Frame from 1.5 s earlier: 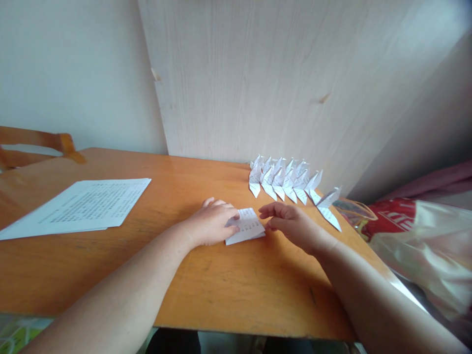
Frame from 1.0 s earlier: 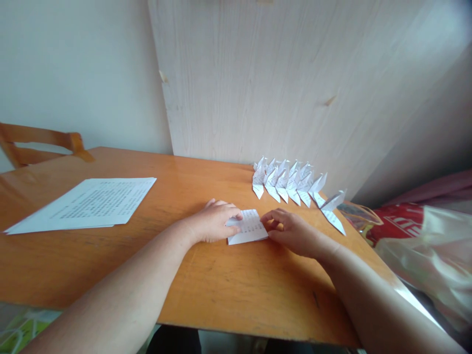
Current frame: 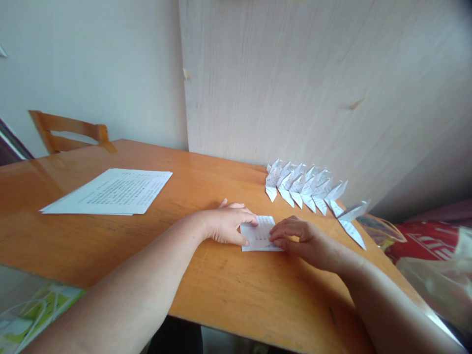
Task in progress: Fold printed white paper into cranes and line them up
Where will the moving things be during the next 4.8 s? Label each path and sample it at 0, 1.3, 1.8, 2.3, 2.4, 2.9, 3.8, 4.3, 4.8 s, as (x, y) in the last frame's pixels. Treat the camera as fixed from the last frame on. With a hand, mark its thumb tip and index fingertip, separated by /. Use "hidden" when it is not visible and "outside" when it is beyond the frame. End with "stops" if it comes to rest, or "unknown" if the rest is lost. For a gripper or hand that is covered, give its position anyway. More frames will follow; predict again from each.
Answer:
left hand: (248, 246)/(260, 229) (244, 251)/(261, 229) (244, 250)/(261, 229) (243, 249)/(261, 232) (244, 249)/(261, 232) (243, 248)/(264, 242) (244, 248)/(263, 243) (244, 249)/(263, 243) (245, 249)/(263, 240)
right hand: (278, 241)/(271, 246) (266, 230)/(272, 235) (266, 231)/(272, 235) (267, 229)/(273, 235) (266, 229)/(273, 235) (267, 230)/(273, 232) (276, 242)/(266, 245) (270, 245)/(264, 244) (265, 245)/(264, 241)

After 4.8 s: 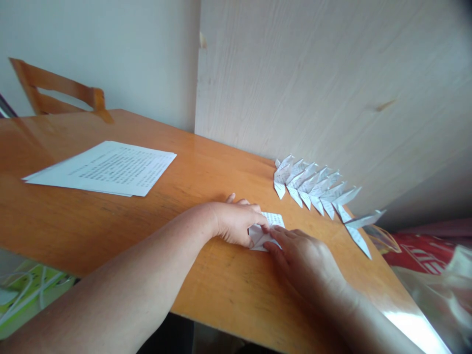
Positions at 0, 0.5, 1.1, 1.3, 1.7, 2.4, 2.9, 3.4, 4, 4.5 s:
partly folded printed white paper: (268, 233) (268, 233) (268, 233) (268, 233) (267, 233) (267, 234) (267, 233) (268, 234) (277, 241) (279, 245)
left hand: (253, 246)/(271, 238) (252, 246)/(257, 240) (252, 246)/(257, 242) (252, 246)/(257, 242) (251, 246)/(257, 242) (255, 249)/(257, 241) (252, 238)/(258, 242) (254, 230)/(265, 225) (261, 227)/(278, 225) (264, 232)/(290, 224)
right hand: (272, 244)/(270, 239) (271, 244)/(273, 242) (271, 242)/(274, 242) (270, 242)/(272, 240) (268, 241)/(270, 239) (263, 243)/(270, 239) (272, 240)/(273, 244) (283, 242)/(274, 244) (287, 242)/(275, 244) (288, 242)/(273, 240)

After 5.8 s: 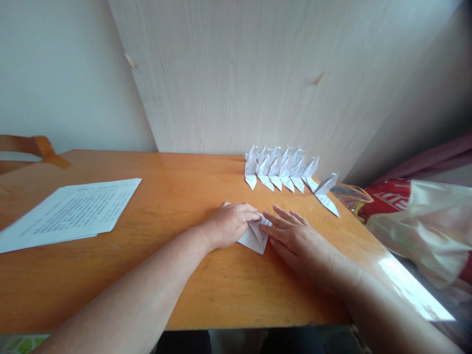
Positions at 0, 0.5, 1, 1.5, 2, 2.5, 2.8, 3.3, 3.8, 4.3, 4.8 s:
left hand: (246, 221)/(263, 221) (253, 222)/(262, 223) (256, 226)/(262, 225) (256, 227)/(264, 222) (254, 225)/(264, 222) (246, 223)/(262, 217) (246, 223)/(256, 214) (244, 219)/(252, 214) (250, 222)/(258, 225) (256, 230)/(258, 225) (257, 231)/(258, 225)
right hand: (276, 241)/(256, 227) (276, 245)/(256, 233) (274, 245)/(256, 233) (273, 247)/(260, 246) (271, 249)/(266, 250) (270, 250)/(267, 249) (269, 250)/(267, 250) (269, 250)/(268, 250) (269, 252)/(267, 251) (270, 252)/(270, 253) (272, 254)/(274, 261)

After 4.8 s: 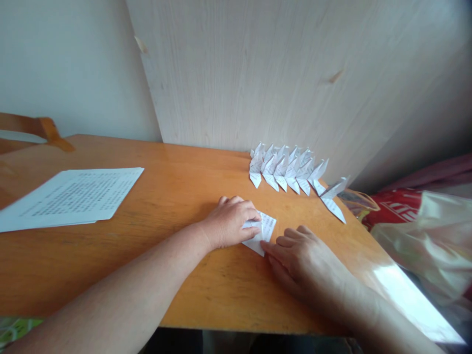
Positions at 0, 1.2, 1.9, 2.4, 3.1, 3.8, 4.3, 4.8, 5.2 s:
left hand: (259, 231)/(260, 224) (262, 235)/(260, 225) (263, 236)/(260, 226) (264, 244)/(261, 225) (263, 244)/(261, 224) (258, 231)/(260, 223) (269, 249)/(260, 224) (266, 237)/(258, 221) (265, 236)/(259, 215)
right hand: (273, 256)/(275, 263) (278, 263)/(276, 268) (281, 261)/(277, 267) (279, 269)/(265, 259) (277, 273)/(264, 256) (275, 272)/(266, 264) (264, 278)/(264, 255) (264, 276)/(263, 260) (264, 275)/(266, 266)

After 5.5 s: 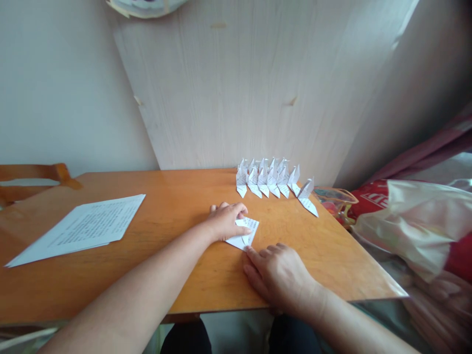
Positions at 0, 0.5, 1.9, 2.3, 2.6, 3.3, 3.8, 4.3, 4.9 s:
left hand: (250, 234)/(246, 217) (249, 222)/(244, 210) (240, 230)/(244, 229) (241, 230)/(244, 225) (241, 230)/(243, 223) (241, 229)/(242, 223) (239, 230)/(243, 228) (239, 230)/(243, 228) (229, 217)/(239, 218)
right hand: (249, 266)/(252, 260) (249, 265)/(254, 264) (251, 267)/(251, 262) (259, 230)/(252, 226) (249, 226)/(245, 223) (253, 237)/(254, 241) (255, 252)/(256, 256) (258, 265)/(258, 269) (251, 256)/(250, 254)

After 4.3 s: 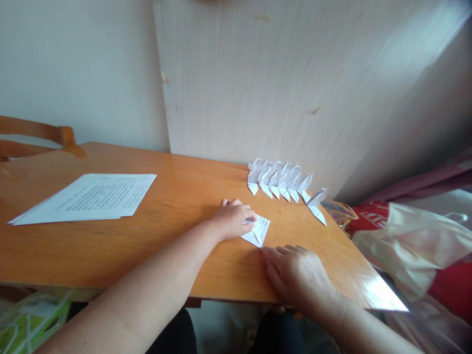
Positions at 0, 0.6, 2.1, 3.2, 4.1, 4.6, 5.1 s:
partly folded printed white paper: (254, 229) (253, 228) (253, 235) (253, 219) (246, 225) stops
left hand: (251, 225)/(255, 224) (243, 211)/(252, 214) (240, 210)/(243, 202) (251, 231)/(253, 223) (235, 221)/(246, 223) (236, 226)/(245, 226) (236, 226)/(244, 226)
right hand: (271, 261)/(269, 265) (266, 252)/(263, 249) (258, 228)/(251, 208) (264, 214)/(259, 199) (267, 241)/(254, 226) (263, 232)/(256, 228) (263, 231)/(257, 235)

